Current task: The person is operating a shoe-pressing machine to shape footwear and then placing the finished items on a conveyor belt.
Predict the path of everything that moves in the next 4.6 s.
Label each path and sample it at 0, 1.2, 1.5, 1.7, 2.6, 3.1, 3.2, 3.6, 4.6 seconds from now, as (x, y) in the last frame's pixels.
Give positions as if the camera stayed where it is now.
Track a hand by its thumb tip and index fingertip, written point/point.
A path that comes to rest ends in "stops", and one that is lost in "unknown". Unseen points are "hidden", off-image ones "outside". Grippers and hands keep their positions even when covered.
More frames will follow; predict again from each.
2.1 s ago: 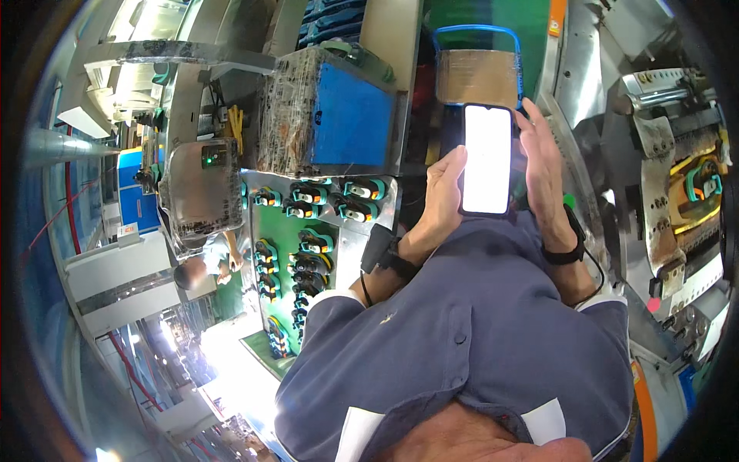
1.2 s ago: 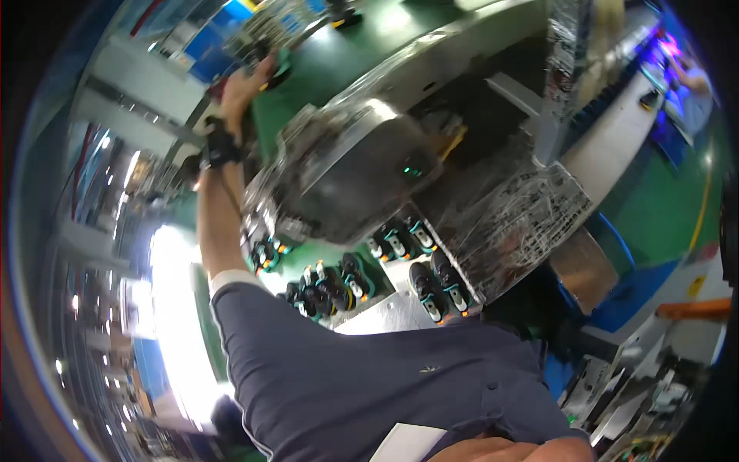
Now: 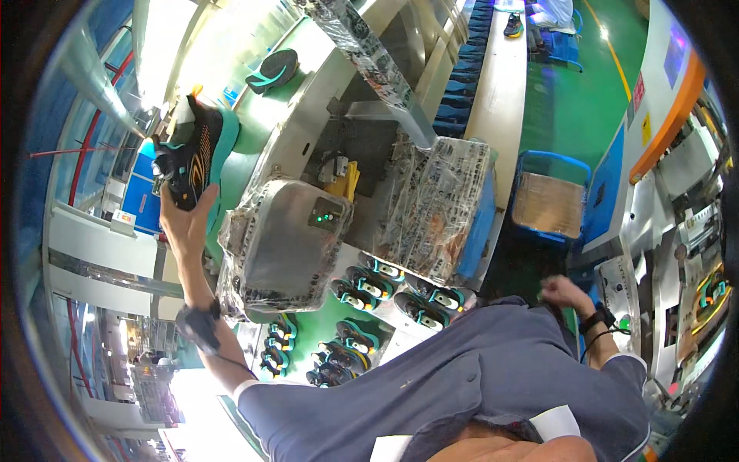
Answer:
black sneaker with teal and yellow sole: (199, 150) (487, 245) (649, 289) (697, 341) hidden (703, 295) (704, 296) (714, 290) hidden
black sneaker with teal and yellow sole: (710, 295) (710, 295) (710, 295) (710, 295) (708, 307) (666, 253) (649, 259) (634, 302) (398, 336)
left hand: (216, 191)/(190, 181) (446, 237)/(411, 197) (631, 266)/(632, 251) (694, 288)/(691, 285) (706, 306)/(706, 300) (648, 266)/(645, 254) (630, 273)/(627, 261) (618, 314)/(613, 305) (405, 337)/(399, 338)
right hand: (542, 295)/(544, 289) (501, 264)/(508, 222) (645, 314)/(664, 284) (684, 355)/(700, 343) unknown

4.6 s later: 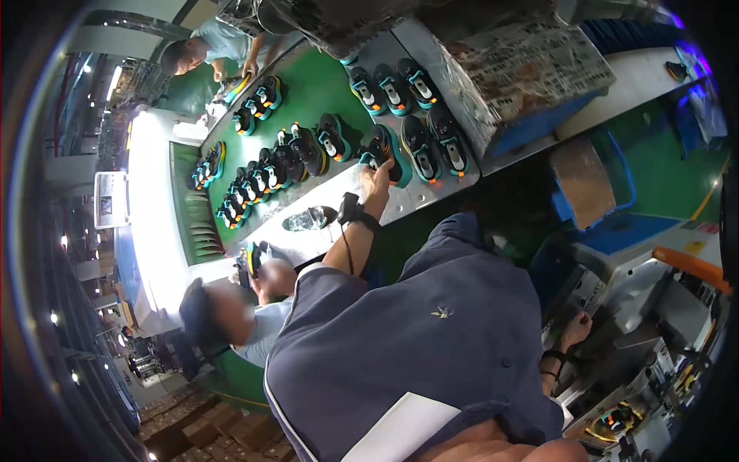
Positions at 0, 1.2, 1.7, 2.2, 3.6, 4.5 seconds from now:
black sneaker with teal and yellow sole: hidden hidden (620, 212) (585, 420) (601, 405) (607, 416)
black sneaker with teal and yellow sole: hidden hidden hidden outside (656, 375) (575, 330)
left hand: (391, 164)/(384, 162) (447, 117)/(465, 115) (607, 174)/(619, 231) (578, 421)/(603, 405) (633, 330)/(638, 315) (544, 301)/(541, 289)

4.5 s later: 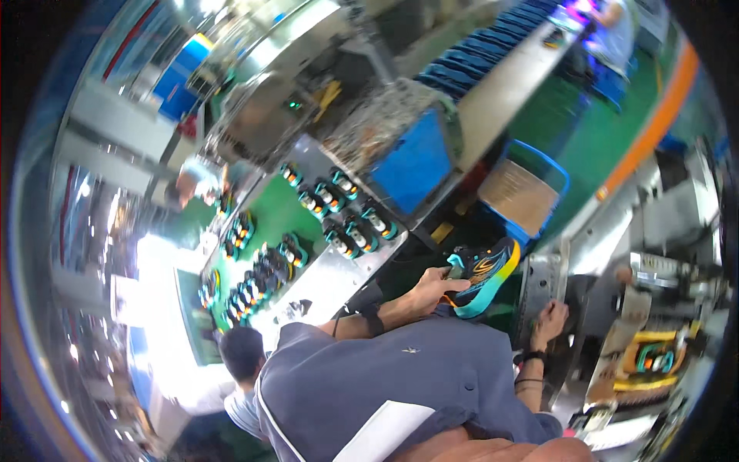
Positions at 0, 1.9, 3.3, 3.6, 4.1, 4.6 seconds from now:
black sneaker with teal and yellow sole: hidden hidden (651, 389) (661, 360) (665, 323) (561, 247)
black sneaker with teal and yellow sole: (483, 277) (274, 186) stops
black sneaker with teal and yellow sole: hidden (250, 54) (579, 454) outside (656, 369) (662, 354)
left hand: (467, 282)/(468, 279) (335, 204)/(342, 198) (637, 387)/(646, 359) (645, 370)/(657, 344) (617, 309)/(619, 298) (506, 246)/(509, 234)
right hand: (550, 304)/(552, 303) (252, 50)/(247, 43) (559, 459)/outside outside (661, 371)/(659, 383) (636, 336)/(645, 339)

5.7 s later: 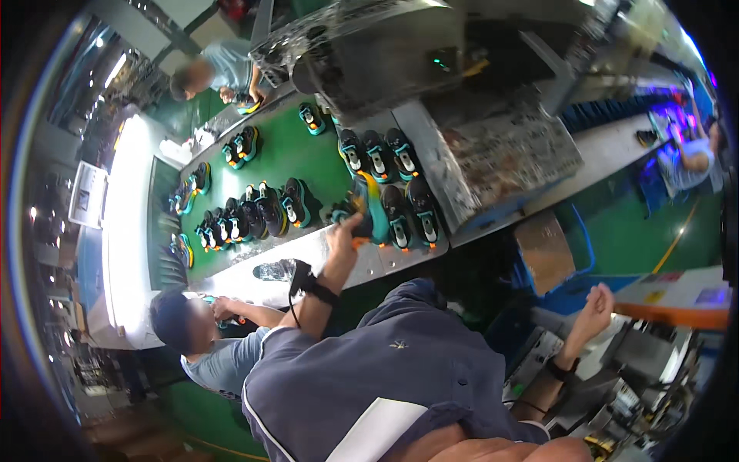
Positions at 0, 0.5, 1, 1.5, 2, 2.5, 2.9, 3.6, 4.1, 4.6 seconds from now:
black sneaker with teal and yellow sole: (361, 210) (289, 146) (293, 126) stops
black sneaker with teal and yellow sole: hidden hidden hidden hidden hidden outside (581, 449) (601, 433) (567, 366) (481, 330)
black sneaker with teal and yellow sole: hidden hidden outside outside (598, 311) outside outside (572, 449) (580, 444) (580, 444)
left hand: (359, 218)/(356, 216) (292, 145)/(288, 149) (315, 139)/(296, 139) (427, 193)/(441, 183) (584, 302)/(595, 309) outside/(555, 447) (568, 451)/(586, 433) (582, 416)/(585, 403) (539, 360)/(541, 348) (465, 329)/(463, 324)
right hand: (597, 290)/(599, 285) outside outside outside (628, 349)/(643, 336) outside outside (579, 455)/(573, 461) (570, 415)/(574, 414) (534, 364)/(540, 360)

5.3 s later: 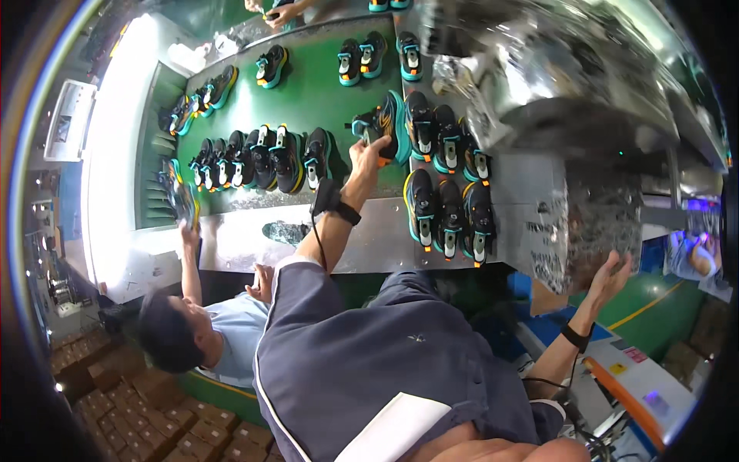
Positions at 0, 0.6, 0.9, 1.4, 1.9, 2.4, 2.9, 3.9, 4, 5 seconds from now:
black sneaker with teal and yellow sole: (385, 127) (381, 147) (391, 135) (393, 142) (385, 148) stops
black sneaker with teal and yellow sole: hidden hidden hidden hidden hidden outside (357, 14) (289, 70) stops
black sneaker with teal and yellow sole: outside outside outside outside outside outside outside hidden hidden (311, 65)
left hand: (387, 136)/(384, 140) (389, 161)/(374, 160) (405, 159)/(387, 147) (405, 170)/(384, 154) (384, 40)/(367, 30) (394, 1)/outside (359, 11)/(349, 6) (419, 1)/outside (408, 3)/(401, 0) (309, 43)/(285, 32)
right hand: (617, 252)/(629, 251) (613, 259)/(627, 263) (616, 262)/(628, 269) (609, 286)/(620, 291) (604, 291)/(616, 295) (613, 279)/(627, 285) (608, 260)/(623, 264) (611, 271)/(627, 273) (614, 262)/(630, 263) (608, 250)/(620, 246)

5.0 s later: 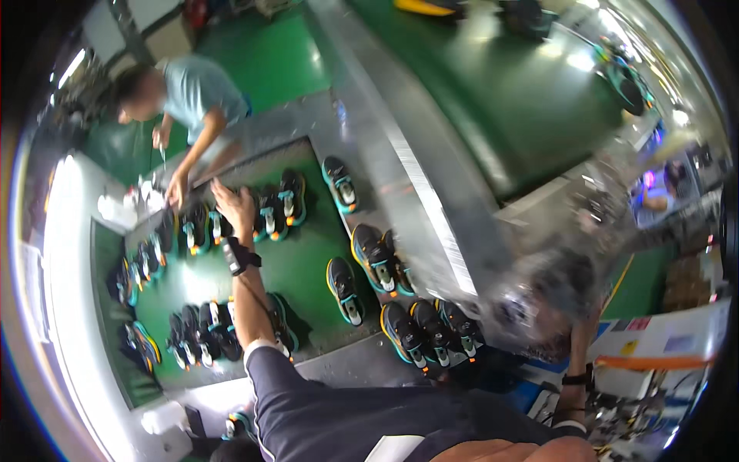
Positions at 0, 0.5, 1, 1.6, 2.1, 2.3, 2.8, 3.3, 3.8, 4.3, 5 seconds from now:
black sneaker with teal and yellow sole: hidden hidden hidden outside outside (571, 459) (579, 461) (578, 417) (518, 428) (388, 307) hidden
black sneaker with teal and yellow sole: (430, 7) outside (456, 7) (621, 406) outside outside outside (572, 458) outside hidden hidden
left hand: (238, 186)/(211, 177) outside (476, 30)/outside (627, 419)/(641, 426) outside/(593, 453) outside/(573, 453) (580, 458)/(579, 454) (568, 427)/(571, 415) (512, 432)/(506, 421) (388, 315)/(378, 308) (292, 170)/(281, 168)
right hand: (585, 301)/(594, 289) (569, 309)/(588, 299) (565, 301)/(586, 292) (607, 439)/(642, 431) outside outside outside (579, 455)/(579, 460) (533, 418)/(536, 415) (543, 417)/(545, 415) (595, 314)/(604, 307)

